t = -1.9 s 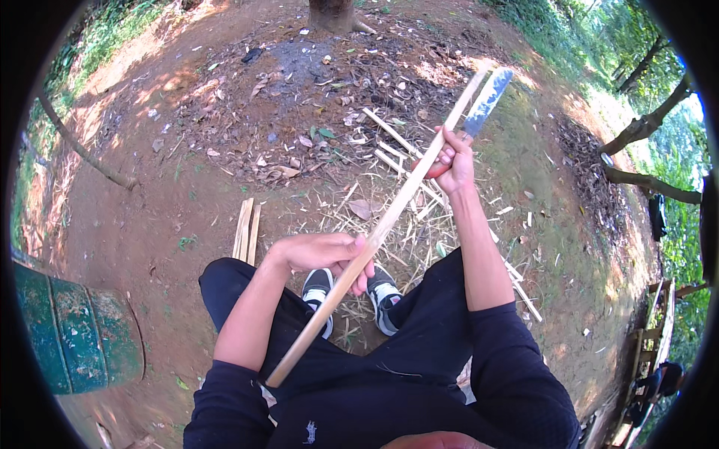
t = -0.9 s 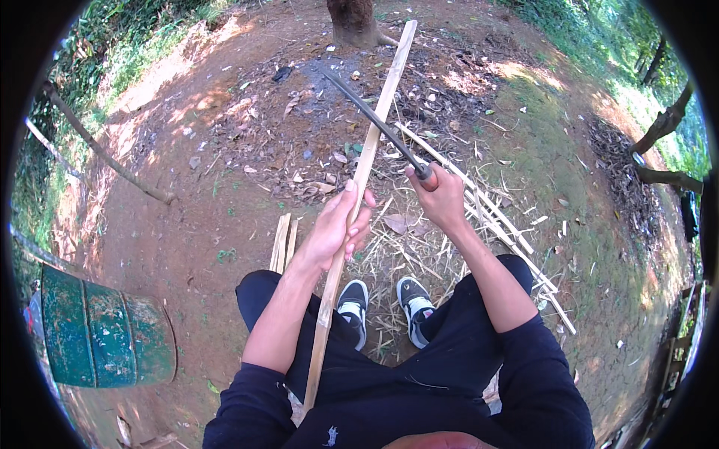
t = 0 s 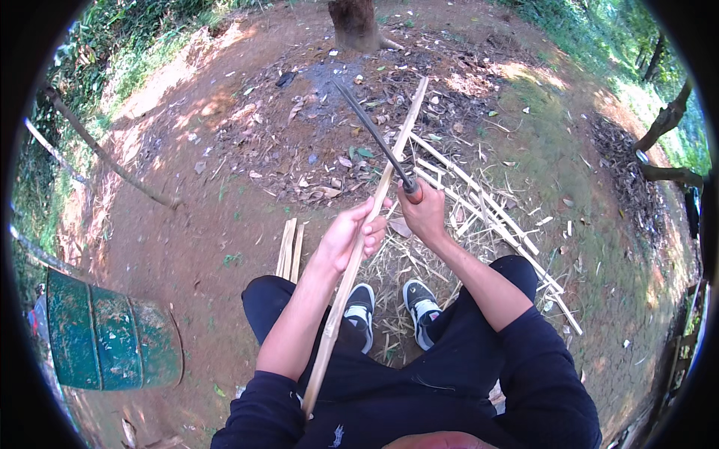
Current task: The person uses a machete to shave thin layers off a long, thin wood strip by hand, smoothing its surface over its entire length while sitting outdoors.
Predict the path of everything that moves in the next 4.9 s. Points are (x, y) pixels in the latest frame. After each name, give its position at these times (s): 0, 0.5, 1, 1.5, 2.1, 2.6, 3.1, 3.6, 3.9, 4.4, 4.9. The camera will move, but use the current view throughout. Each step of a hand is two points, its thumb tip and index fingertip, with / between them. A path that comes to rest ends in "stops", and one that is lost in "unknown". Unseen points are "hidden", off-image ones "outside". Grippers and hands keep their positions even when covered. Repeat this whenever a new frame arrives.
long thin wood strip: (359, 245) (354, 244) (359, 260) (359, 253) (355, 255) (364, 255) (368, 246) (357, 260) stops
machete with wooden handle: (381, 143) (360, 187) (396, 145) (388, 166) (373, 205) (435, 128) (420, 153) (430, 127) (380, 159) (385, 153) (376, 191)
left hand: (369, 197)/(389, 204) (359, 212)/(368, 227) (367, 215)/(374, 239) (367, 207)/(371, 233) (361, 214)/(366, 240) (374, 222)/(375, 247) (368, 213)/(382, 247) (364, 210)/(384, 232) (369, 214)/(386, 232) (369, 215)/(374, 243) (373, 219)/(375, 244)
right hand: (402, 189)/(409, 194) (410, 194)/(414, 195) (433, 173)/(439, 178) (438, 181)/(442, 179) (418, 186)/(427, 190) (459, 159)/(462, 165) (442, 189)/(451, 192) (446, 171)/(453, 177) (431, 185)/(438, 187) (436, 180)/(440, 179) (429, 179)/(435, 184)

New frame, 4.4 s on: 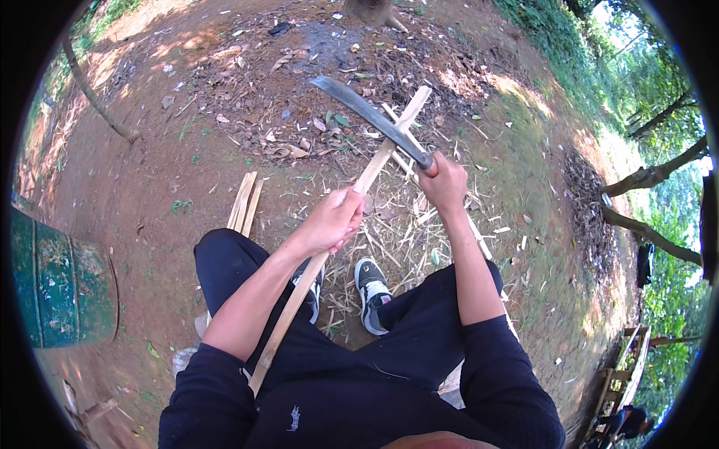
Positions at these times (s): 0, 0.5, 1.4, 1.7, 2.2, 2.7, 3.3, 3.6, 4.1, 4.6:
machete with wooden handle: (382, 125) (363, 161) (453, 121) (460, 108) (426, 109) (328, 179) (353, 156) (349, 163) (435, 113) (401, 123)
left hand: (359, 184)/(356, 214) (362, 189)/(357, 216) (367, 197)/(362, 218) (357, 186)/(367, 206) (359, 183)/(372, 194) (368, 192)/(367, 205) (358, 180)/(356, 195) (364, 195)/(364, 208) (360, 198)/(361, 216) (362, 185)/(365, 205)
right hand: (426, 165)/(431, 165) (421, 162)/(425, 169) (456, 155)/(460, 163) (455, 153)/(460, 162) (450, 156)/(456, 162) (392, 190)/(399, 188) (409, 177)/(415, 176) (410, 174)/(412, 174) (448, 149)/(452, 157) (434, 165)/(435, 167)

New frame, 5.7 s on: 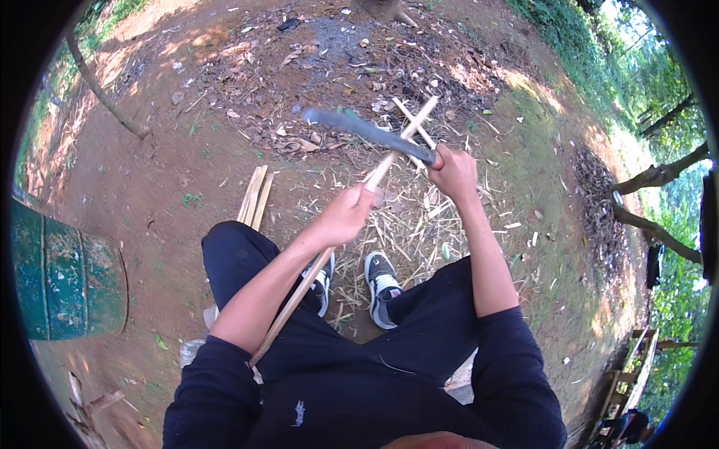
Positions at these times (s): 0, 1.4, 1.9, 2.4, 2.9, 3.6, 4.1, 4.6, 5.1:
long thin wood strip: (340, 231) (340, 250) (363, 244) (340, 222) (340, 224) (343, 231) (352, 225) (346, 222) (347, 221)
machete with wooden handle: (380, 136) (426, 117) (481, 113) (358, 132) (323, 170) (359, 144) (420, 118) (340, 173) (378, 132)
left hand: (371, 187)/(369, 205) (370, 184)/(385, 196) (392, 228)/(386, 246) (372, 194)/(375, 185) (370, 188)/(378, 188) (371, 192)/(363, 199) (376, 197)/(369, 203) (372, 187)/(370, 196) (375, 193)/(370, 203)
right hand: (435, 155)/(439, 159) (401, 143)/(411, 153) (456, 129)/(457, 144) (410, 170)/(413, 174) (386, 186)/(392, 183) (415, 160)/(417, 161) (447, 145)/(449, 150) (407, 173)/(409, 178) (426, 163)/(429, 166)

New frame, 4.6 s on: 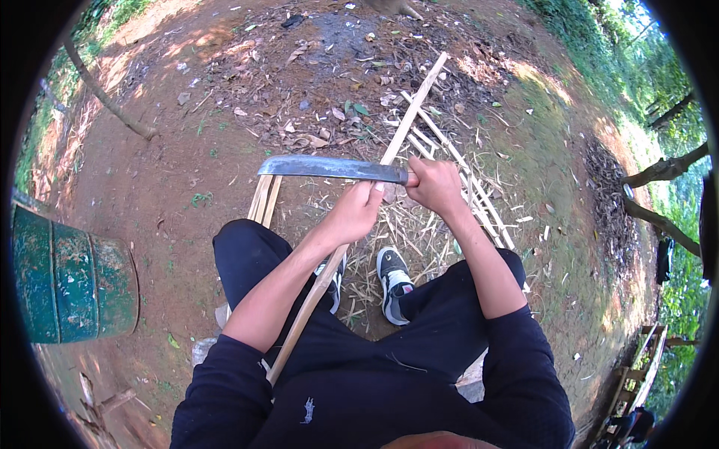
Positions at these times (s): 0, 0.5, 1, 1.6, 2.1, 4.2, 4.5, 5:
long thin wood strip: (355, 219) (356, 218) (341, 210) (362, 220) (365, 220) (357, 209) (366, 210) (357, 211)
machete with wooden handle: (348, 169) (385, 126) (358, 151) (444, 95) (399, 144) (385, 133) (394, 132) (512, 145)
left hand: (381, 183)/(379, 192) (384, 190)/(379, 200) (362, 174)/(361, 184) (388, 194)/(382, 201) (387, 200)/(381, 211) (362, 161)/(380, 177) (374, 174)/(386, 194) (365, 169)/(384, 187)
right hand: (415, 168)/(418, 173) (435, 157)/(438, 160) (422, 160)/(426, 163) (470, 135)/(470, 140) (456, 148)/(459, 150) (445, 153)/(449, 156) (454, 146)/(457, 150) (494, 145)/(496, 147)

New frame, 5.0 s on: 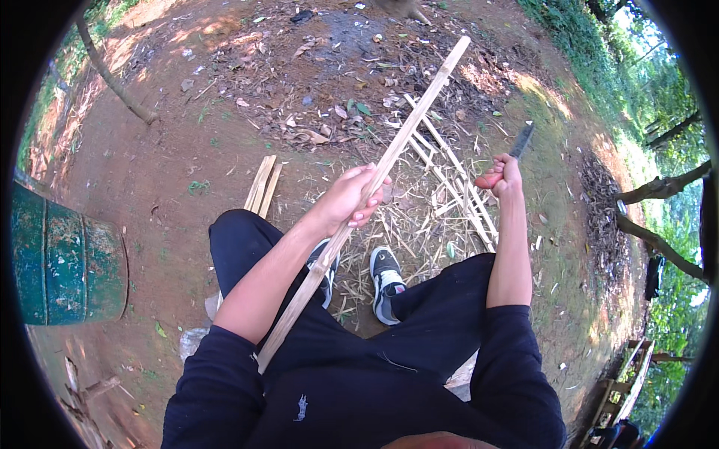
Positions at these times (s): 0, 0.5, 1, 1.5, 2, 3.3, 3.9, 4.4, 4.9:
long thin wood strip: (359, 207) (360, 208) (359, 211) (354, 212) (361, 209) (377, 217) (369, 220) (346, 208) (353, 213)
machete with wooden handle: (513, 155) (353, 146) (339, 166) (430, 112) (421, 116) (502, 92) (552, 121) (449, 95) (393, 122)
left hand: (371, 166)/(388, 185) (383, 177)/(394, 184) (387, 183)/(391, 191) (383, 182)/(390, 182) (381, 189)/(384, 196) (389, 198)/(387, 220) (382, 204)/(378, 225) (368, 163)/(378, 191) (378, 172)/(389, 183)
right hand: (496, 154)/(498, 156) (418, 167)/(425, 166) (405, 179)/(411, 174) (466, 150)/(468, 154) (463, 152)/(463, 156) (464, 131)/(465, 146) (524, 142)/(519, 159) (467, 144)/(471, 151) (446, 156)/(451, 155)

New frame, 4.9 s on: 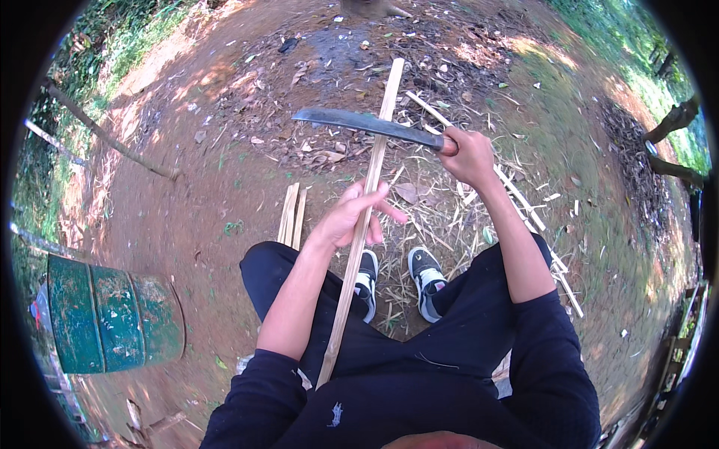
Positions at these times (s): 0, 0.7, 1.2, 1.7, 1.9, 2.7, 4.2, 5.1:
long thin wood strip: (362, 224) (366, 234) (368, 235) (365, 239) (363, 238) (370, 236) (362, 235) (357, 235)
machete with wooden handle: (382, 128) (359, 160) (347, 188) (351, 174) (423, 94) (365, 140) (351, 152) (368, 133)
left hand: (375, 181)/(390, 188) (368, 176)/(385, 199) (377, 181)/(386, 206) (374, 177)/(384, 203) (374, 180)/(384, 207) (380, 185)/(387, 212) (372, 175)/(385, 199) (367, 174)/(379, 198)
right hand: (443, 146)/(447, 143) (426, 164)/(430, 158) (420, 175)/(425, 172) (426, 167)/(430, 167) (461, 128)/(463, 133) (434, 149)/(436, 155) (422, 160)/(427, 160) (434, 153)/(440, 155)

